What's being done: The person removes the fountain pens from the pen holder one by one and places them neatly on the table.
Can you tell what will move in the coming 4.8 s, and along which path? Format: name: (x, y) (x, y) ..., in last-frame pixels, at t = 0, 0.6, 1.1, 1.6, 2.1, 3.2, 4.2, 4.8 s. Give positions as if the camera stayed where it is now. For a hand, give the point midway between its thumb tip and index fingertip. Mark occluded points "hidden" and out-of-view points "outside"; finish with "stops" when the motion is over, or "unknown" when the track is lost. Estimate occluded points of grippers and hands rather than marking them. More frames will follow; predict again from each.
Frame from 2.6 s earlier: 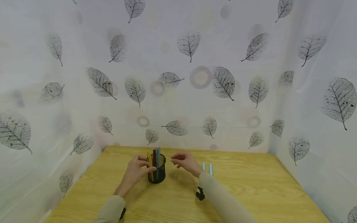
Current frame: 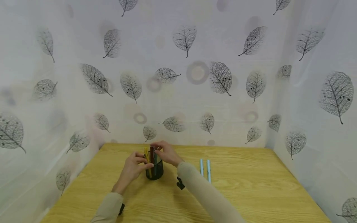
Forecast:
dark red fountain pen: (152, 160) (153, 161) (154, 161) (154, 161) (155, 157) (165, 148) (182, 156) (193, 161)
right hand: (152, 149) (152, 151) (152, 152) (153, 151) (155, 148) (171, 135) (184, 145) (193, 149)

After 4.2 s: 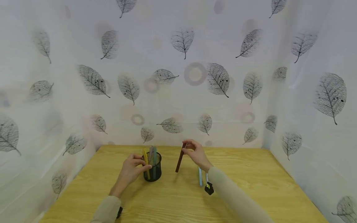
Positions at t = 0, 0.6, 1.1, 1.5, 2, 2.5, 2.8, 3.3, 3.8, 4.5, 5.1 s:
dark red fountain pen: (181, 157) (191, 162) (198, 162) (204, 162) (208, 163) (210, 163) (212, 166) (216, 169) (216, 172) (216, 174) (214, 175)
right hand: (182, 146) (191, 150) (198, 150) (203, 152) (207, 151) (209, 152) (210, 154) (212, 158) (213, 162) (212, 165) (212, 166)

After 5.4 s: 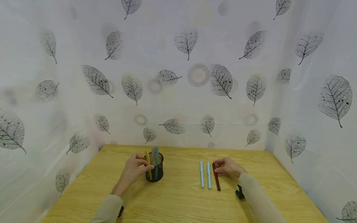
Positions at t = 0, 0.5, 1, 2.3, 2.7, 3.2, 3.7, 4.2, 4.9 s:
right hand: (214, 168) (215, 167) (215, 167) (209, 159) (202, 160) (192, 161) (182, 161) (176, 161) (164, 160)

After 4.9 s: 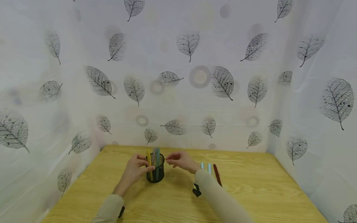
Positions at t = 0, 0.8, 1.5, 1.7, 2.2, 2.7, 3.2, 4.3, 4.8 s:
teal green fountain pen: (157, 163) (157, 163) (157, 164) (157, 163) (157, 164) (161, 157) (163, 154) (173, 150) (185, 155)
right hand: (165, 161) (157, 156) (156, 155) (155, 154) (157, 154) (163, 148) (166, 142) (177, 137) (189, 141)

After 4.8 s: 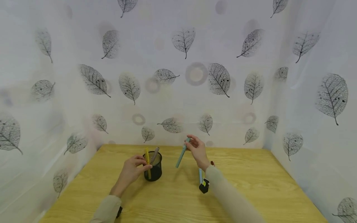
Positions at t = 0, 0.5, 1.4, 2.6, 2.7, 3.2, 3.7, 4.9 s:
teal green fountain pen: (182, 153) (190, 156) (205, 157) (221, 161) (222, 162) (224, 167) (224, 171) (223, 175)
right hand: (186, 139) (193, 142) (206, 143) (219, 147) (220, 147) (220, 153) (220, 158) (219, 162)

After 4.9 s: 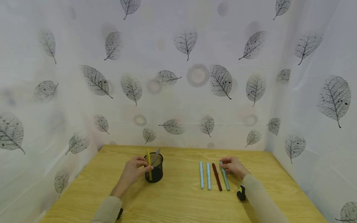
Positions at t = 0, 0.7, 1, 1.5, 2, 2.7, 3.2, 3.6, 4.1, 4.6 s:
right hand: (220, 164) (220, 164) (219, 165) (220, 164) (222, 161) (213, 153) (205, 152) (200, 151) (195, 151) (186, 153)

